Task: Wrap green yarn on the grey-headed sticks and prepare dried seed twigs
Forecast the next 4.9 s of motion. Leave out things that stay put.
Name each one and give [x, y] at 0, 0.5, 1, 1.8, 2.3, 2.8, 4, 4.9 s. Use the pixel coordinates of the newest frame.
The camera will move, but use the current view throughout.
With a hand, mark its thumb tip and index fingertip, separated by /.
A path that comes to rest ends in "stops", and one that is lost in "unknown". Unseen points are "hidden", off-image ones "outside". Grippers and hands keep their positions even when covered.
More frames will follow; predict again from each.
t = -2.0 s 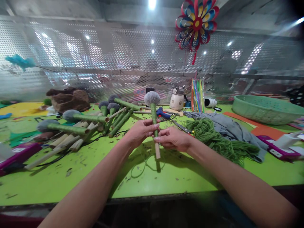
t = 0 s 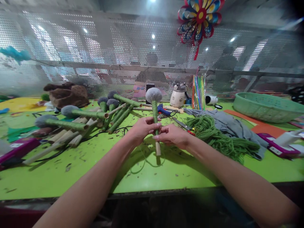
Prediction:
left hand: [164, 126]/[163, 122] [163, 126]/[163, 122] [163, 125]/[162, 121] [163, 127]/[164, 121] [164, 128]/[163, 122] [163, 127]/[163, 122] [163, 127]/[162, 123] [159, 125]/[158, 124]

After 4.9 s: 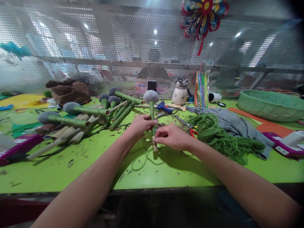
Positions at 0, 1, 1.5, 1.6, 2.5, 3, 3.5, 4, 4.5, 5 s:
grey-headed stick wrapped in green yarn: [153, 120] [154, 121] [154, 120] [154, 120] [156, 116] [156, 117] [158, 120] [159, 120] [155, 114] [156, 118]
left hand: [160, 122]/[159, 121] [161, 123]/[160, 120] [160, 121]/[160, 118] [160, 121]/[160, 118] [157, 116]/[162, 110] [161, 118]/[162, 115] [165, 123]/[165, 119] [164, 124]/[163, 121] [162, 119]/[162, 114] [162, 120]/[163, 117]
right hand: [155, 140]/[157, 142] [158, 136]/[160, 136] [158, 135]/[160, 140] [157, 135]/[158, 139] [158, 135]/[159, 137] [155, 134]/[159, 137] [154, 135]/[163, 137] [154, 135]/[165, 137] [156, 133]/[162, 134] [157, 134]/[161, 136]

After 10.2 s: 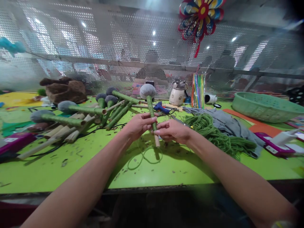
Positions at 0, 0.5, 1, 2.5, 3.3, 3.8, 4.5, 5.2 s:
right hand: [155, 135]/[159, 135] [152, 134]/[160, 135] [152, 136]/[160, 135] [154, 133]/[157, 134] [150, 132]/[156, 134] [152, 131]/[157, 133] [157, 132]/[156, 133] [153, 132]/[159, 135]

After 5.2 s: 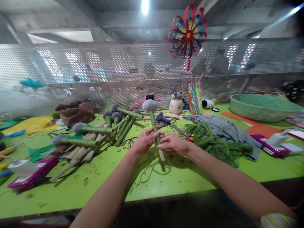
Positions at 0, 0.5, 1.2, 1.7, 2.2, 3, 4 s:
strand of green yarn: [152, 168] [154, 167] [156, 165] stops

